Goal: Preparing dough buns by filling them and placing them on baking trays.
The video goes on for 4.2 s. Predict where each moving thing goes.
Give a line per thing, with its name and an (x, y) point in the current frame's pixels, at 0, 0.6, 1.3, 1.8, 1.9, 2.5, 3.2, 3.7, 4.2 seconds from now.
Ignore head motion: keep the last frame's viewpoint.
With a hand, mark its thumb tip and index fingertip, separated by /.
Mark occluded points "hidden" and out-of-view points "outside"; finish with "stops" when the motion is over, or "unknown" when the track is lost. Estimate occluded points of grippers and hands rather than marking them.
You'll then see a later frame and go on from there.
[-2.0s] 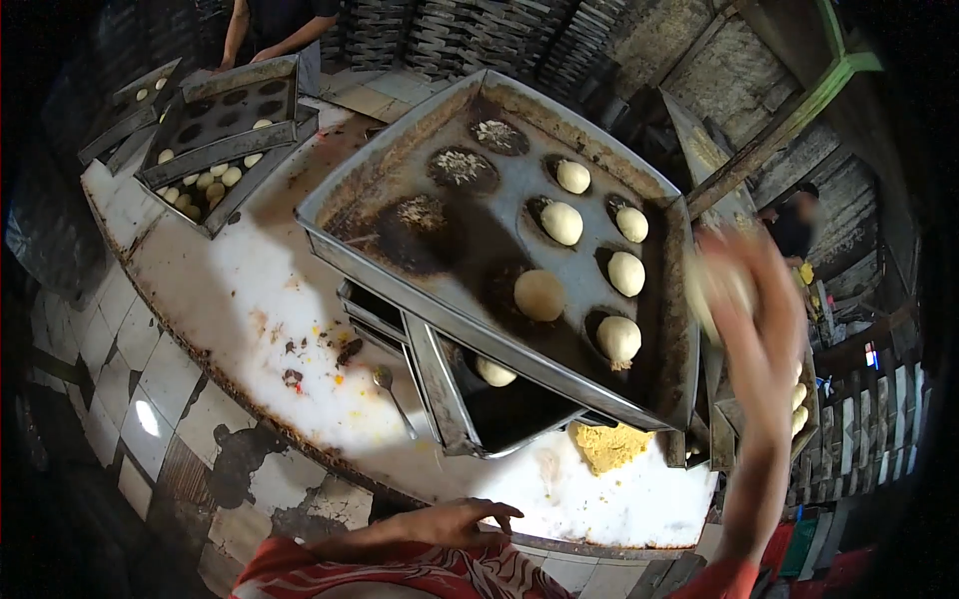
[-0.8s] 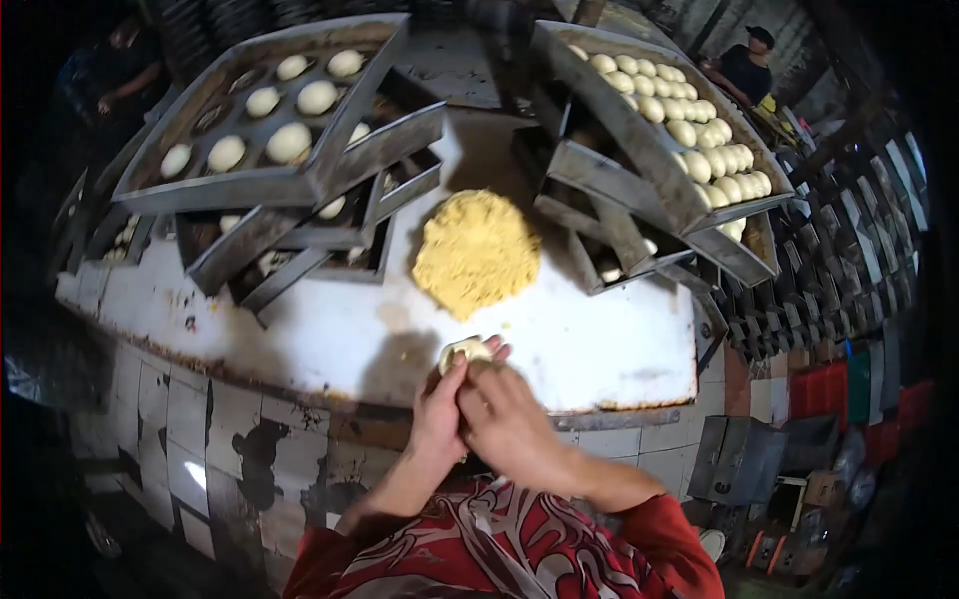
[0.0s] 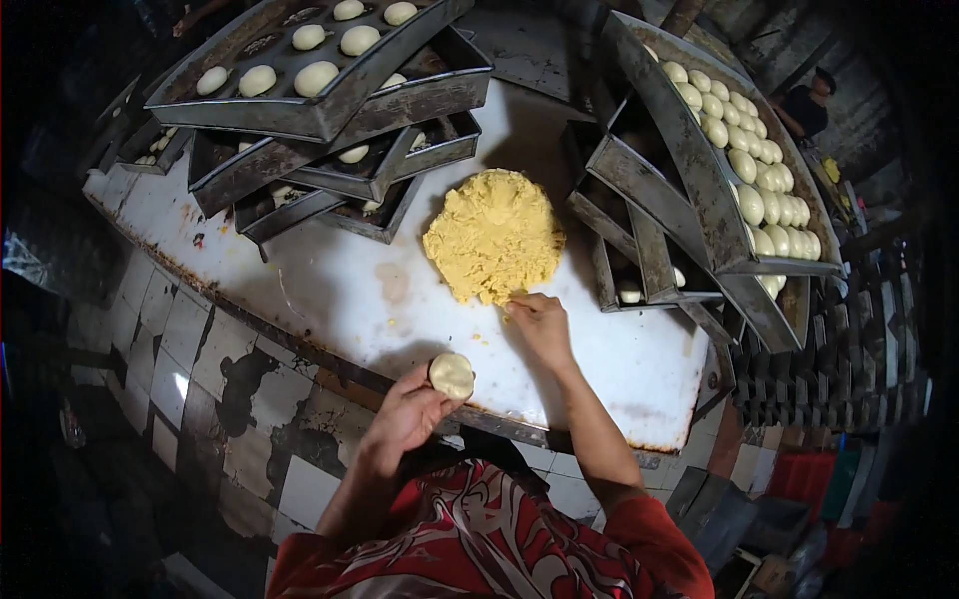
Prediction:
pale dough ball: (451, 376) (477, 337) hidden hidden hidden outside (261, 38) stops
pale dough ball: hidden hidden hidden hidden hidden hidden (747, 178) (500, 379) (352, 425)
left hand: (444, 393)/(460, 363) (474, 328)/(494, 292) (487, 349)/(496, 305) (395, 380)/(398, 353) (395, 378)/(401, 352) (276, 312)/(303, 297) (360, 353)/(383, 334) (396, 378)/(454, 362) (361, 430)/(366, 410)
right hand: (516, 307)/(515, 299) (497, 315)/(495, 299) (539, 379)/(540, 372) (572, 372)/(575, 370) (591, 361)/(595, 358) outside (747, 166)/(756, 173) (480, 406)/(514, 361) (513, 259)/(512, 255)

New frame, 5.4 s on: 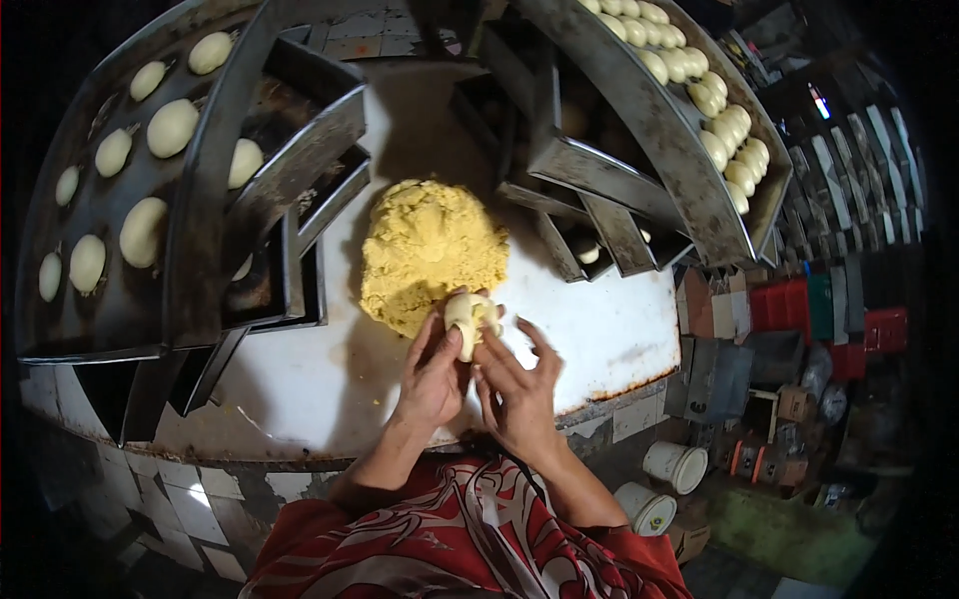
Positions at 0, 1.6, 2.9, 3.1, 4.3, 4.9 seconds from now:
pale dough ball: (470, 320) (562, 402) hidden hidden hidden hidden
square metal baking tray: hidden hidden (662, 285) (642, 267) (710, 544) (65, 170)
left hand: (458, 327)/(464, 289) (346, 474)/(350, 443) (609, 364)/(606, 347) (583, 356)/(577, 334) outside unknown
right hand: (484, 373)/(481, 350) (558, 396)/(556, 387) (669, 349)/(660, 356) (645, 323)/(644, 332) (821, 380)/(814, 335) outside

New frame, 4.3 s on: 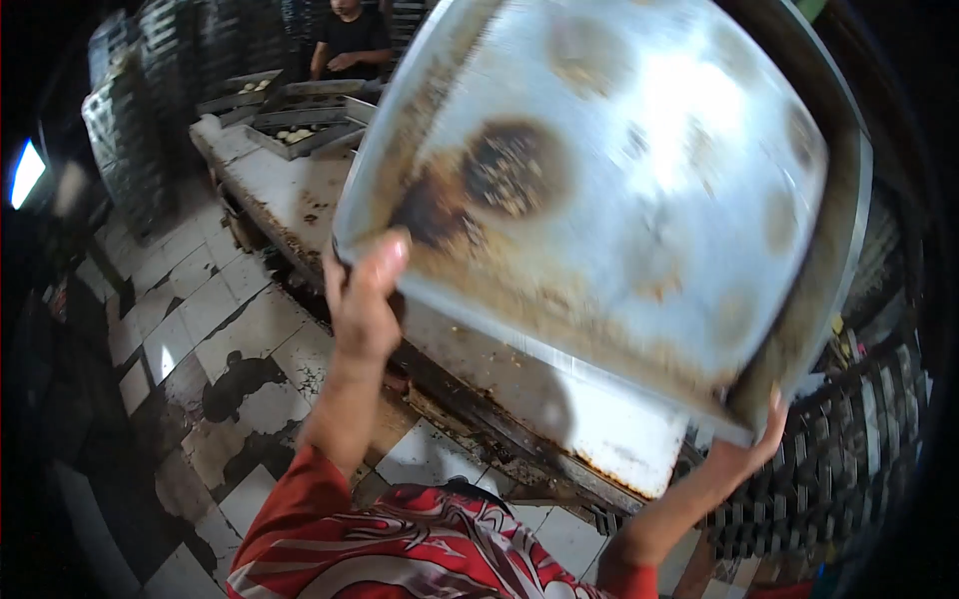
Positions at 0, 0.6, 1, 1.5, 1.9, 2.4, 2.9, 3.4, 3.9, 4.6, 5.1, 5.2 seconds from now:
square metal baking tray: (614, 195) (465, 108) (468, 117) stops
pale dough ball: hidden hidden hidden (726, 276) (516, 413) (426, 431) (570, 348) (571, 360) (586, 392) (599, 426) (605, 446) (581, 402)
left hand: (385, 258)/(381, 214) (368, 116)/(366, 109) (365, 221)/(375, 206) (509, 330)/(519, 321) (503, 432)/(516, 404) (411, 447)/(427, 424) (562, 357)/(564, 349) (569, 375)/(574, 352) (582, 396)/(595, 376) (497, 392)/(504, 369) (445, 343)/(466, 335) (428, 327)/(450, 324)
right hand: (779, 401)/(771, 374) (602, 135)/(588, 140) (633, 186)/(641, 185) (724, 282)/(736, 270) (542, 340)/(536, 346) (543, 348)/(546, 340) (572, 377)/(574, 369) (552, 408)/(556, 398) (586, 438)/(586, 427) (571, 427)/(575, 421) (612, 433)/(619, 435) (575, 387)/(578, 387)

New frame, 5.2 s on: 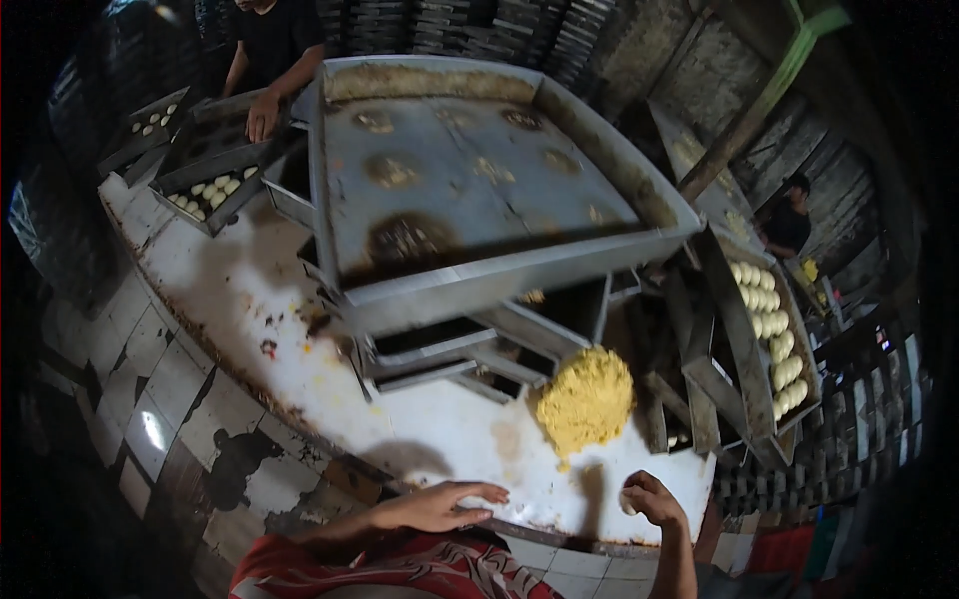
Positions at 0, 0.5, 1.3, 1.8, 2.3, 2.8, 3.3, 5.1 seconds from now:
pale dough ball: (631, 500) (413, 231) (406, 220) stops
pale dough ball: hidden hidden (741, 324) (552, 535) (517, 567) (575, 502) (597, 474) (714, 273)
left hand: (490, 516)/(507, 496) (431, 493)/(455, 474) (569, 512)/(572, 487) (545, 523)/(554, 507) (518, 567)/(515, 549) (571, 510)/(574, 487) (594, 476)/(603, 446) (486, 499)/(502, 478)
right hand: (626, 492)/(627, 487) (377, 227)/(397, 213) (741, 326)/(748, 323) (574, 566)/(569, 560) (600, 426)/(600, 413) (621, 438)/(612, 432) (640, 477)/(639, 468) (693, 314)/(689, 273)

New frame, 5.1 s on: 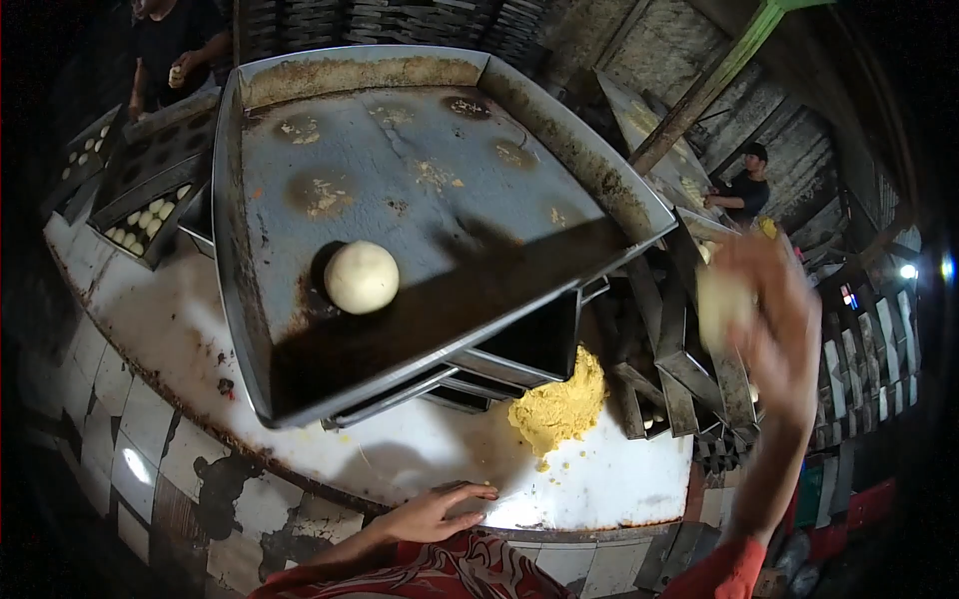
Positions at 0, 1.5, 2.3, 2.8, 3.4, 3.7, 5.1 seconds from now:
pale dough ball: (724, 307) hidden hidden hidden hidden hidden (400, 217)
pale dough ball: hidden (555, 559) (536, 498) (572, 475) (609, 485) hidden (526, 206)
left hand: (481, 517)/(495, 495) (554, 575)/(555, 555) (549, 514)/(546, 493) (585, 468)/(579, 447) (628, 494)/(636, 479) (486, 535)/(490, 519) (487, 496)/(497, 473)
right hand: (700, 353)/(696, 303) (566, 532)/(560, 527) (581, 469)/(576, 457) (622, 469)/(627, 459) (643, 493)/(636, 488) (619, 504)/(621, 506) (744, 235)/(743, 237)

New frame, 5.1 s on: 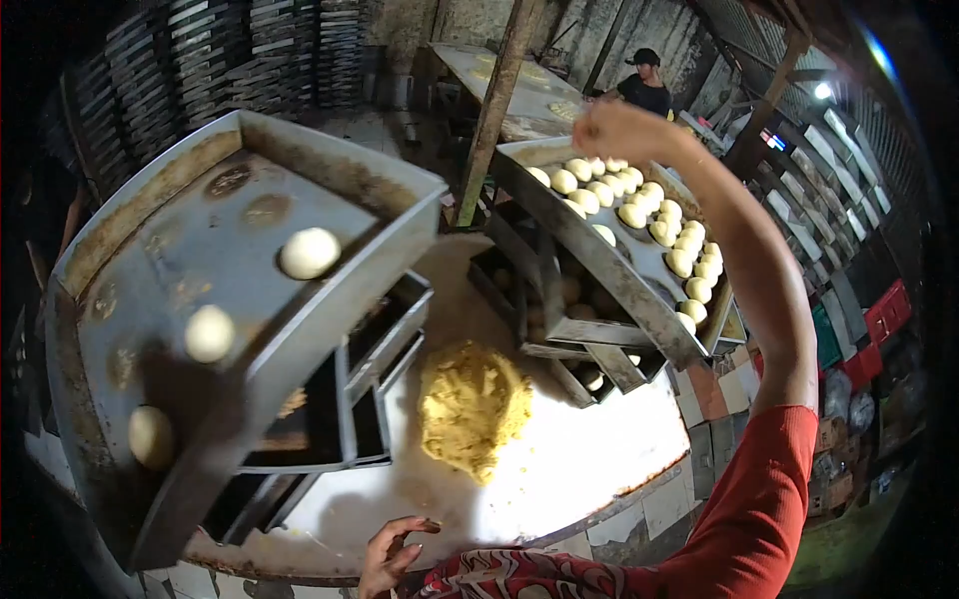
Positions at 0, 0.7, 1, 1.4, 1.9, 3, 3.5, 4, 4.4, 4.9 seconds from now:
pale dough ball: hidden (619, 489) (535, 566) (532, 561) (515, 478) (588, 487) (543, 489) (420, 482) (158, 392) (101, 371)
left hand: (425, 548)/(425, 521) (528, 553)/(563, 518) (523, 571)/(520, 552) (536, 569)/(528, 553) (508, 502)/(505, 480) (586, 489)/(577, 464) (577, 494)/(547, 459) (500, 571)/(497, 536) (428, 580)/(433, 542) (422, 579)/(433, 553)
right hand: (578, 139)/(582, 142) (622, 519)/(633, 503) (547, 532)/(529, 536) (500, 411)/(496, 401) (560, 442)/(553, 441) (611, 486)/(606, 471) (570, 484)/(570, 480) (598, 463)/(601, 464) (142, 410)/(118, 334) outside

